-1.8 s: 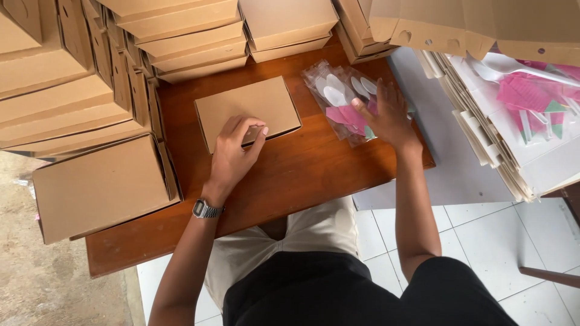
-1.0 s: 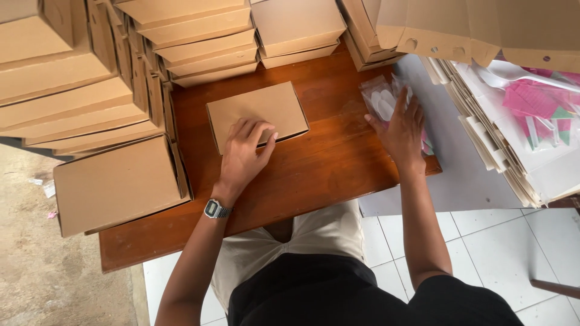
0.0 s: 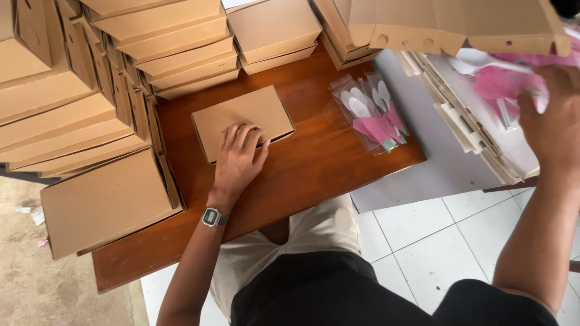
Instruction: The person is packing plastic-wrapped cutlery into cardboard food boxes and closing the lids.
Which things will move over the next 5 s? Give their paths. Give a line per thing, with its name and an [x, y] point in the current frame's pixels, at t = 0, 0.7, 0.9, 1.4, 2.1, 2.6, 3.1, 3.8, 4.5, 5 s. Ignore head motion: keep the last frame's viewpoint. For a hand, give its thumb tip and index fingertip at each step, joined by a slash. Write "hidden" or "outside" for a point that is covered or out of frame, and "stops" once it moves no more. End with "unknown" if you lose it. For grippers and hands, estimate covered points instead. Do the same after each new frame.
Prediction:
wrapped spoon with pink napkin: [503, 77] [497, 83] [501, 83] [397, 96] [254, 115] [250, 123] [238, 132] [318, 105] [365, 106] [361, 110]
left hand: [265, 139]/[262, 136] [265, 140]/[263, 138] [264, 140]/[263, 139] [265, 140]/[264, 138] [258, 141]/[256, 127] [247, 136]/[250, 131] [251, 138]/[251, 125] [254, 137]/[251, 126] [251, 132]/[253, 128] [250, 131]/[254, 128]
right hand: [521, 96]/[528, 75] [527, 84]/[521, 83] [503, 94]/[511, 76] unknown

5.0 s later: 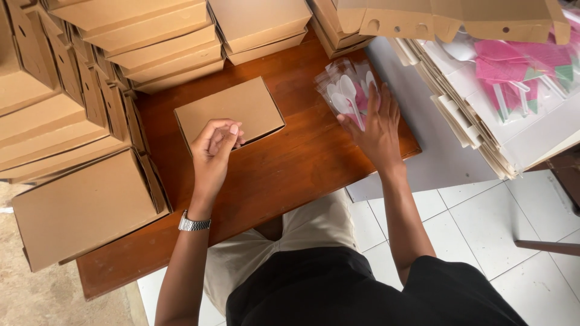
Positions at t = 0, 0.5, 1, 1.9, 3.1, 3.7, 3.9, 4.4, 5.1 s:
wrapped spoon with pink napkin: hidden hidden [574, 99] [243, 111] [337, 96] [353, 101] stops
wrapped spoon with pink napkin: hidden hidden hidden hidden hidden hidden [507, 55] [504, 56] [295, 94]
left hand: [235, 128]/[239, 124] [237, 128]/[241, 130] [238, 130]/[241, 131] [242, 135]/[247, 126] [237, 131]/[240, 128] [241, 133]/[241, 129] [242, 132]/[242, 127] [242, 131]/[243, 127] [244, 142]/[256, 124]
right hand: [337, 117]/[367, 88] [525, 85]/[554, 60] outside [247, 171]/[245, 151] [354, 109]/[349, 92] [482, 111]/[467, 120] [526, 74]/[530, 60] [521, 80]/[535, 73] [310, 145]/[311, 145]

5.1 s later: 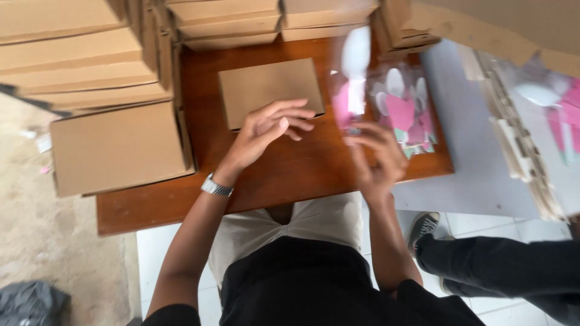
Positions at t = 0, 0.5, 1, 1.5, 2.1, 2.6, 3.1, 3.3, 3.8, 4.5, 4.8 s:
wrapped spoon with pink napkin: [353, 81] [289, 98] [287, 98] [293, 107] [319, 109] [412, 107] stops
left hand: [289, 119]/[303, 103] [287, 112]/[286, 99] [282, 110]/[282, 103] [292, 118]/[295, 110] [285, 109]/[287, 96] [278, 99]/[284, 93] stops
right hand: [353, 137]/[355, 138] [305, 136]/[305, 127] [314, 136]/[307, 138] [309, 137]/[311, 131] [342, 140]/[352, 124] [418, 127]/[418, 120] outside [554, 143]/[578, 130] [563, 147]/[574, 140] outside unknown

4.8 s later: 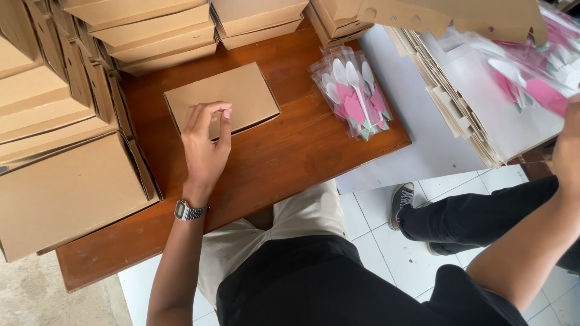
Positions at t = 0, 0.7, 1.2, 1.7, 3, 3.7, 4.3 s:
wrapped spoon with pink napkin: hidden [408, 101] [232, 107] [227, 130] [356, 90] [357, 92] [360, 101]
left hand: [224, 114]/[231, 108] [249, 131]/[252, 122] [238, 124]/[233, 107] [227, 128]/[232, 107] [231, 119]/[236, 117] [233, 119]/[237, 117] [253, 133]/[260, 124]

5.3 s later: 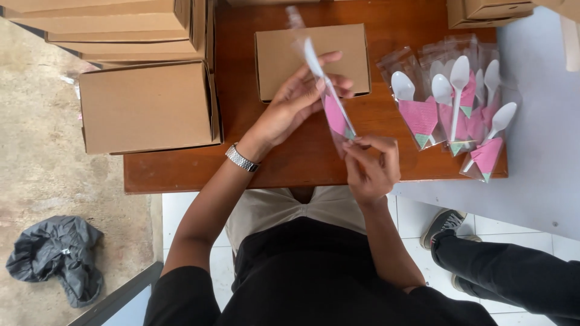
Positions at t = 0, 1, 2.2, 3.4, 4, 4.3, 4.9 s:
wrapped spoon with pink napkin: [460, 89] [460, 89] [513, 80] [354, 89] [381, 104] [348, 145] [341, 146]
wrapped spoon with pink napkin: [326, 89] [403, 89] [468, 80] [423, 86] stops
left hand: [325, 88]/[337, 57] [367, 102]/[373, 88] [454, 103]/[450, 48] [354, 105]/[348, 96] [342, 114]/[329, 84] [299, 136]/[300, 131] [93, 271]/[85, 277]
right hand: [350, 140]/[348, 143] [462, 129]/[466, 125] [519, 138]/[516, 132] [355, 138]/[358, 125] [373, 137]/[383, 124] [368, 150]/[364, 126] [384, 134]/[381, 117]

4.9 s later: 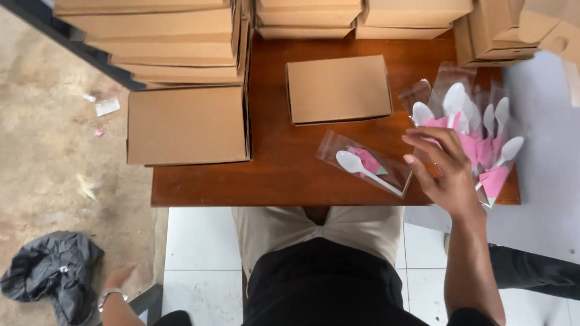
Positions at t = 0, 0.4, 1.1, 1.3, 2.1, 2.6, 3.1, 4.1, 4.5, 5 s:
brown cardboard food box: [339, 90] [339, 90] [343, 93] [344, 100] [350, 96] [331, 103] [336, 106] stops
wrapped spoon with pink napkin: [364, 165] [364, 165] [364, 165] [364, 165] [364, 165] [363, 169] [373, 162] [324, 143] [333, 131] [338, 127]
left hand: [99, 281]/[89, 288] [254, 240]/[251, 243] [310, 137]/[311, 124] [314, 130]/[303, 136] [297, 76]/[301, 65] [270, 73]/[280, 69] [279, 76]/[287, 75] [286, 75]/[299, 71] stops
right hand: [409, 151]/[406, 135] [372, 98]/[363, 86] [367, 123]/[361, 91] [377, 102]/[369, 83] [455, 66]/[446, 74] [383, 185]/[377, 179] [407, 170]/[406, 167] [322, 153]/[318, 131] [333, 136]/[328, 120] [339, 116]/[326, 100]

